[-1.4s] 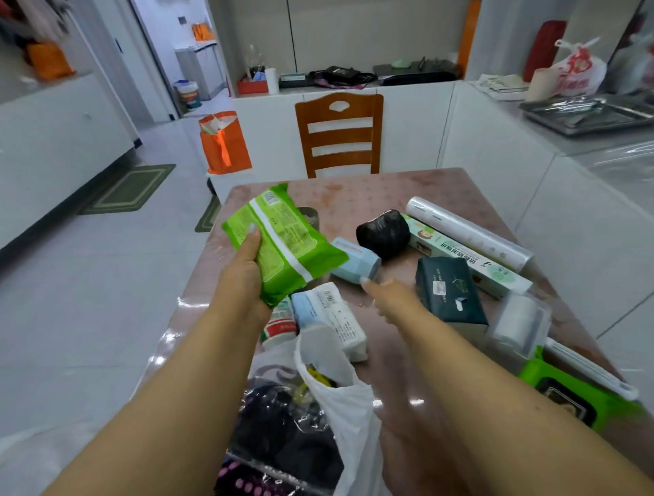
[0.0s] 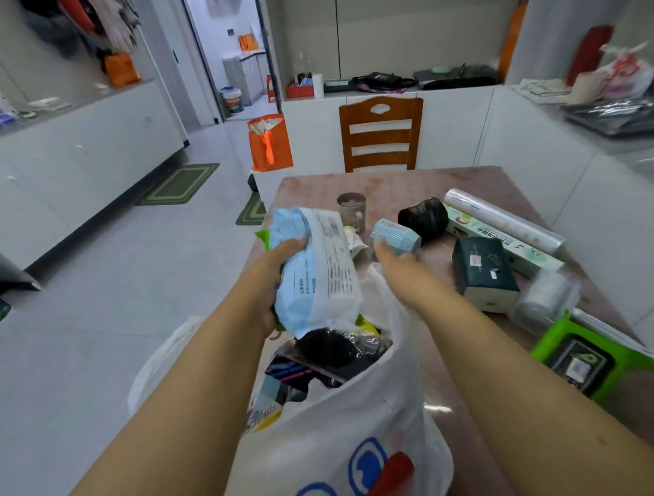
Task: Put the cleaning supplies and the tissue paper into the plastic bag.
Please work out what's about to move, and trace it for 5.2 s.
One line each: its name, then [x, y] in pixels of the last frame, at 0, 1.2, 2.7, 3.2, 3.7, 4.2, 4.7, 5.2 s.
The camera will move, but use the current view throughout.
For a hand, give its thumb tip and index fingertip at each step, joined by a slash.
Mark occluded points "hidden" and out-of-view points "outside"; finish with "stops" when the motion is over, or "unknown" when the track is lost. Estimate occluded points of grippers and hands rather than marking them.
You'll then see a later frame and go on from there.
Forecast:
white plastic bag with cartoon face: [342, 430] [328, 409] [376, 326] [378, 343] stops
green wipes pack with white seam: [265, 240] [408, 292] stops
blue and white wipes pack: [315, 271] [449, 297] stops
green wipes pack with black lid: [582, 363] [582, 363] [582, 363] [582, 363] [582, 363] [582, 363] [568, 374] [591, 363]
left hand: [307, 241]/[320, 248] [252, 320]/[243, 295] [302, 178]/[308, 174] [351, 279]/[360, 233] [412, 223]/[388, 191] [482, 176]/[458, 195] [556, 209]/[538, 222] [466, 172]/[463, 187]
right hand: [375, 226]/[392, 253] [545, 180]/[452, 182] [580, 116]/[503, 152] [393, 235]/[404, 225] [496, 182]/[483, 215] [527, 200]/[539, 220] [550, 330]/[602, 355] [568, 329]/[589, 342]

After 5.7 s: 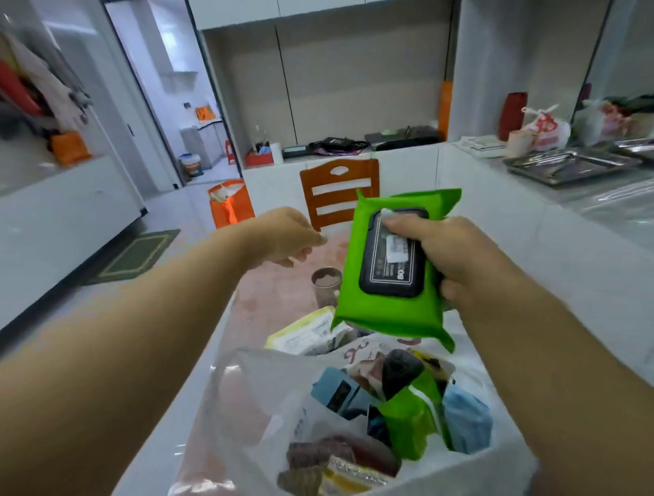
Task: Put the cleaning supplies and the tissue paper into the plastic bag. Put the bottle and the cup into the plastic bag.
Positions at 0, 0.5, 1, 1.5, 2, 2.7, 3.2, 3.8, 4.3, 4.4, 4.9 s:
white plastic bag with cartoon face: [358, 440] [358, 440] [358, 440] [358, 440] [376, 470] [372, 464] [377, 448] stops
green wipes pack with black lid: [393, 264] [386, 300] [383, 270] [442, 343] [367, 439] [388, 424] [375, 412] stops
yellow and white baby wipes pack: [307, 332] [323, 327] [301, 247] [370, 324] [343, 368] [310, 422] stops
white bottle with green cap: hidden [293, 385] hidden hidden hidden hidden hidden [291, 390] [286, 321] [290, 285] [350, 309]
left hand: [326, 237]/[317, 246] [320, 355]/[304, 325] [304, 239]/[313, 245] [321, 323]/[269, 333] [285, 354]/[305, 325] [262, 358]/[280, 323] [238, 285]/[251, 305] [313, 363]/[291, 376] [281, 291]/[267, 305] [271, 259]/[267, 278] [277, 305]/[239, 334]
right hand: [378, 221]/[381, 222] [382, 271]/[384, 273] [402, 229]/[385, 233] [440, 268]/[419, 295] [358, 368]/[357, 397] [378, 395]/[415, 364] [339, 284]/[342, 312] [321, 270]/[337, 302] [324, 265]/[341, 295] [321, 266]/[337, 278] [372, 248]/[392, 233]

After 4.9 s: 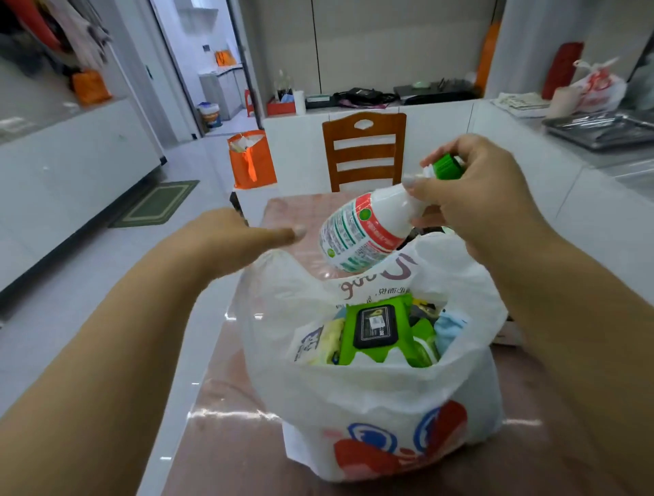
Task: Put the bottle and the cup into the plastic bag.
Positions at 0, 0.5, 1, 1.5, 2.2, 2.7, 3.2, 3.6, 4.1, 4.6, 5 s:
white plastic bag with cartoon face: [378, 389] [381, 389] [380, 342] [362, 360] [358, 363] [375, 378] [371, 358] [366, 362] [403, 302] stops
white bottle with green cap: [380, 218] [321, 297] stops
light blue cup: [380, 257] [380, 257] [380, 257] [380, 257] [380, 257] [380, 257] hidden hidden hidden hidden [417, 250]
left hand: [304, 226]/[266, 253] [277, 223]/[303, 220] [264, 125]/[295, 121] [279, 248]/[300, 241] [283, 238]/[287, 245] [279, 221]/[309, 215] [275, 176]/[295, 179] [277, 219]/[292, 226] [305, 157]/[285, 161] [414, 188]/[400, 204] [400, 251]/[400, 240]
right hand: [402, 175]/[425, 159] [425, 264]/[456, 231] [480, 188]/[573, 117] [420, 273]/[435, 247] [356, 295]/[356, 287] [403, 209]/[401, 226] [393, 182]/[383, 206] [379, 189]/[370, 221] [493, 87]/[453, 130] [455, 196]/[453, 209] [431, 235]/[415, 214]

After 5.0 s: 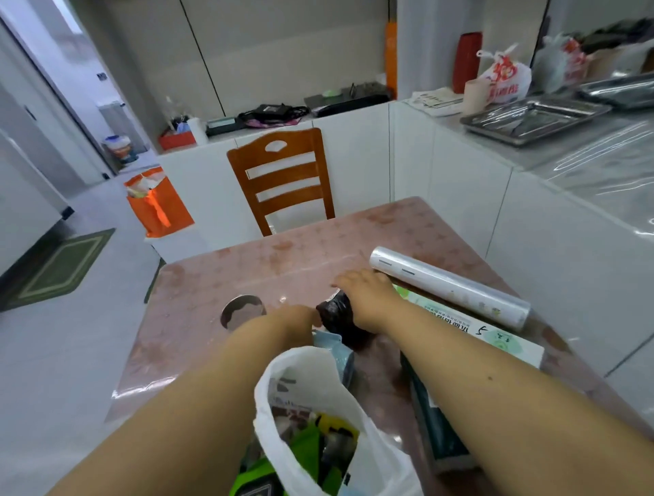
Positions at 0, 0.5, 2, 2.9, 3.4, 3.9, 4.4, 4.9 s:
white plastic bag with cartoon face: [322, 440] [322, 440] outside outside outside outside outside outside
light blue cup: [335, 353] [329, 347] outside stops
black roll of trash bags: [342, 315] [348, 321] outside outside stops
left hand: [317, 346]/[318, 321] [308, 350]/[317, 330] outside [136, 434]/[131, 409] [79, 445]/[90, 472] [22, 448]/[32, 472] unknown
right hand: [356, 308]/[331, 279] [361, 318]/[348, 297] outside [280, 408]/[327, 360] [259, 330]/[238, 350] [326, 278]/[217, 377] unknown

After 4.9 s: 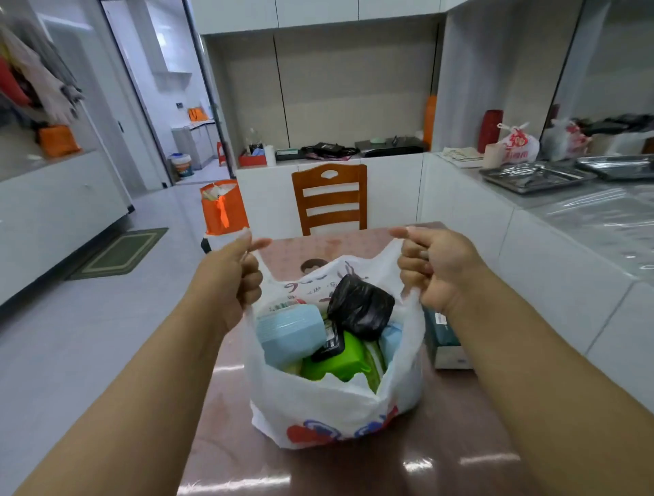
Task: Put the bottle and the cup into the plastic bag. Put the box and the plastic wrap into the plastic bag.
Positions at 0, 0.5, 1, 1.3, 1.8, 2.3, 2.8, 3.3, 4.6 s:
white plastic bag with cartoon face: [332, 378] [332, 385] [328, 386] [337, 388] [337, 388] [337, 388] [329, 390] [329, 391] [315, 368]
dark green tissue pack: [447, 340] [447, 340] [447, 340] [447, 340] [457, 321] [461, 226] [296, 266] [313, 342] [363, 344]
left hand: [250, 240]/[272, 241] [228, 282]/[250, 280] [242, 266]/[240, 281] [257, 231]/[237, 227] [352, 209]/[370, 217] [288, 224]/[298, 231] [230, 279]/[234, 281] [224, 243]/[232, 254] [229, 234]/[259, 244]
right hand: [408, 232]/[390, 234] [418, 260]/[412, 271] [401, 242]/[397, 253] [468, 236]/[459, 250] [431, 316]/[471, 299] [448, 225]/[473, 226] [294, 280]/[315, 234] [330, 369]/[305, 297] [316, 250]/[317, 257]

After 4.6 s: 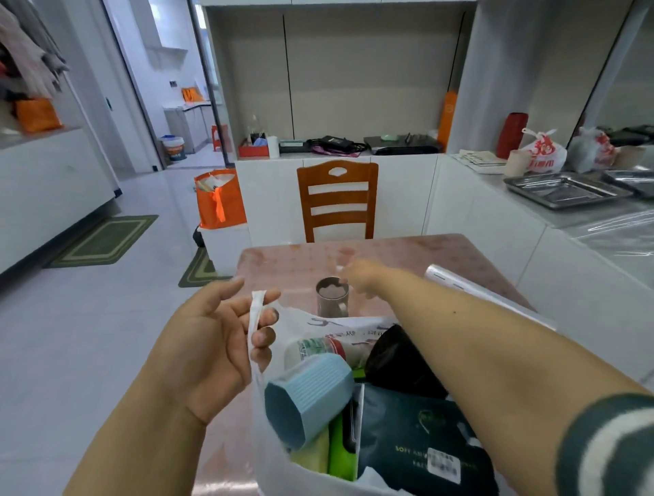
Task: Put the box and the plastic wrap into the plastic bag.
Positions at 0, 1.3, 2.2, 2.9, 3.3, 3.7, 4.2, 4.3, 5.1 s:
white plastic bag with cartoon face: [347, 440] [371, 478] [368, 470] [379, 453] [381, 478] [382, 473] [383, 468] [384, 467] [374, 491]
translucent gray mug: [332, 297] [327, 332] [342, 331] [342, 331] [342, 331] [342, 331] [342, 331] [342, 331] hidden
white lint roller with clear cover: [603, 434] [603, 434] [603, 434] [603, 434] [603, 434] [603, 434] [589, 422] [580, 420] [392, 388]
left hand: [252, 280]/[290, 290] [255, 265]/[287, 298] [264, 272]/[293, 296] [242, 272]/[265, 298] [276, 279]/[300, 308] unknown
right hand: [345, 279]/[343, 285] [365, 337]/[358, 348] [412, 329]/[427, 327] outside/[555, 254] [616, 273]/[531, 299] [586, 383]/[583, 389] [523, 418]/[576, 368] [519, 417]/[569, 365] [336, 357]/[347, 244]

